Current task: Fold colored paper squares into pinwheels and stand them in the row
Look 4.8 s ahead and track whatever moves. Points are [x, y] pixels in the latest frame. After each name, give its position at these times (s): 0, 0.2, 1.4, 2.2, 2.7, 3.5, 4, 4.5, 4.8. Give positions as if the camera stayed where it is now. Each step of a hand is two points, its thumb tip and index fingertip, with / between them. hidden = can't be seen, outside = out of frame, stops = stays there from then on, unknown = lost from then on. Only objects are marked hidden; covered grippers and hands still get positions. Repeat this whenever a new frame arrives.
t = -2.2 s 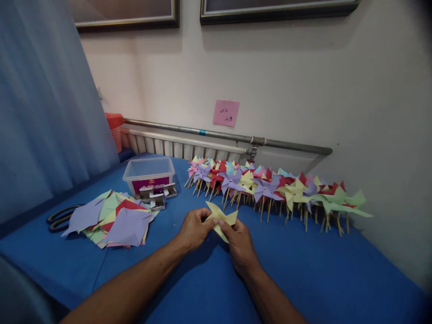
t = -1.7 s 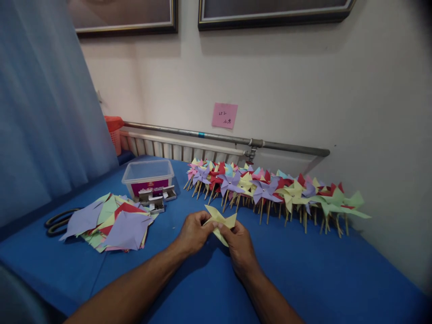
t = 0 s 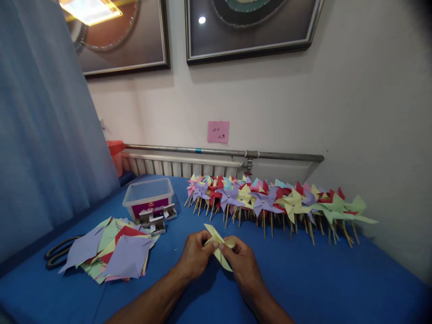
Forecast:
yellow paper pinwheel: [219, 245] [219, 245] [219, 245] [217, 242] [215, 244] [222, 238] stops
thin wooden stick: hidden hidden hidden hidden hidden [173, 207] [183, 219] [208, 232] [214, 254]
left hand: [219, 241]/[211, 248] [219, 242]/[212, 248] [217, 244]/[211, 248] [166, 187]/[165, 191] [159, 201]/[156, 199] [175, 195]/[177, 201] [186, 203]/[188, 206] [213, 228]/[209, 232] [219, 240]/[217, 246]
right hand: [217, 242]/[221, 247] [217, 242]/[221, 247] [214, 244]/[218, 240] [217, 240]/[216, 234] [215, 240]/[212, 236] [221, 236]/[219, 234] stops

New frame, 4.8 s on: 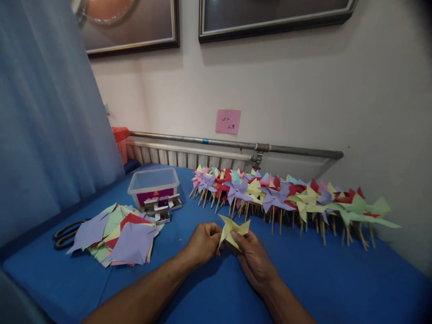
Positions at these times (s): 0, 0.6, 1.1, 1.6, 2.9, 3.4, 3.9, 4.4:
yellow paper pinwheel: [232, 231] [232, 232] [232, 231] [232, 230] [226, 211] [227, 212] [231, 210] [235, 207]
thin wooden stick: [220, 247] hidden hidden hidden [223, 234] [225, 234] [229, 231] [232, 227]
right hand: [231, 230]/[230, 227] [230, 230]/[229, 226] [230, 229]/[230, 224] [230, 229]/[229, 227] [222, 241]/[221, 246] [218, 242]/[219, 247] [227, 241]/[225, 245] [229, 235]/[228, 241]

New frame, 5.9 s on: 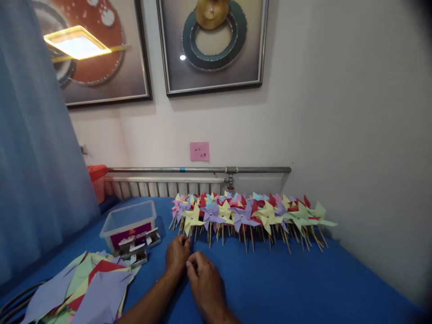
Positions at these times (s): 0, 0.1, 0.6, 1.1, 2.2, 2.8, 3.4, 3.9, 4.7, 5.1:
left hand: [187, 240]/[190, 241] [189, 238]/[192, 239] [192, 238]/[194, 242] [192, 239]/[194, 242] [193, 257]/[193, 273] [172, 277]/[170, 285] [92, 299]/[80, 308] [88, 298]/[85, 311] [93, 298]/[86, 319] [83, 297]/[90, 301]
right hand: [191, 263]/[187, 266] [191, 263]/[187, 266] [192, 261]/[187, 265] [192, 262]/[188, 265] [197, 260]/[196, 278] [191, 268]/[200, 286] stops

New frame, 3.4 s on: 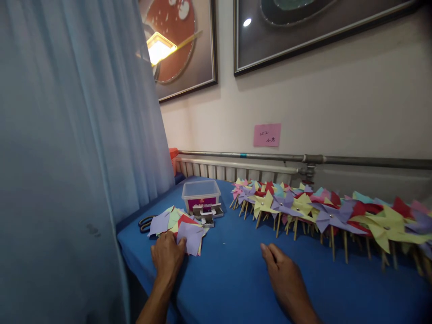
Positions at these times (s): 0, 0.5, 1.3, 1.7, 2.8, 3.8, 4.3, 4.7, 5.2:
purple paper square: [190, 238] [191, 238] [193, 238] [188, 232] [189, 236] [256, 246] [270, 242] [273, 243] [276, 243]
left hand: [182, 237]/[175, 239] [180, 236]/[178, 242] [182, 236]/[179, 247] [178, 233]/[180, 237] [182, 233]/[181, 239] [244, 253]/[251, 255] [257, 229]/[252, 230] [269, 230]/[258, 232] [263, 233]/[261, 235]
right hand: [260, 243]/[269, 263] [262, 244]/[271, 265] [262, 245]/[271, 265] [263, 245]/[272, 264] [262, 244]/[272, 265] [268, 238]/[254, 238] [276, 237]/[272, 235] [279, 235]/[276, 234] [272, 238]/[271, 238]

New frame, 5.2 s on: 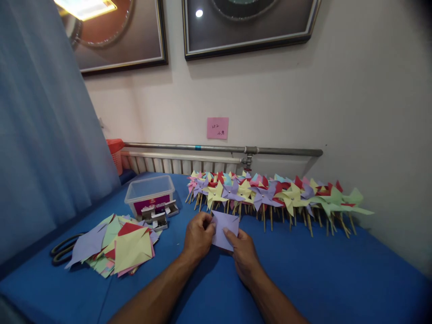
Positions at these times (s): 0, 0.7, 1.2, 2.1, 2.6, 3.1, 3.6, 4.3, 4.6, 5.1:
purple paper square: [225, 230] [226, 229] [223, 231] [222, 232] [221, 233] [223, 236] stops
left hand: [214, 223]/[213, 225] [217, 227]/[220, 229] [222, 227]/[216, 231] [220, 228]/[213, 232] [219, 229]/[211, 232] [218, 233]/[211, 234] stops

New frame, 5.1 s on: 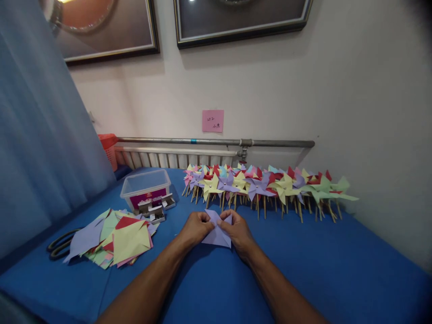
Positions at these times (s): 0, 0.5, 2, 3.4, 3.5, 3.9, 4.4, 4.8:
purple paper square: [217, 229] [217, 229] [216, 228] [216, 225] [213, 221] [210, 219] [214, 222] [214, 222]
left hand: [214, 225]/[210, 226] [215, 224]/[209, 226] [216, 223]/[208, 224] [215, 220]/[206, 222] [212, 217]/[203, 219] [210, 215]/[201, 217] [215, 219]/[206, 221] [216, 219]/[207, 221]
right hand: [216, 220]/[222, 218] [217, 222]/[220, 216] [217, 221]/[220, 215] [218, 214]/[221, 212] [222, 211]/[220, 212] [216, 217]/[215, 210] [213, 216]/[217, 212] [213, 217]/[219, 212]

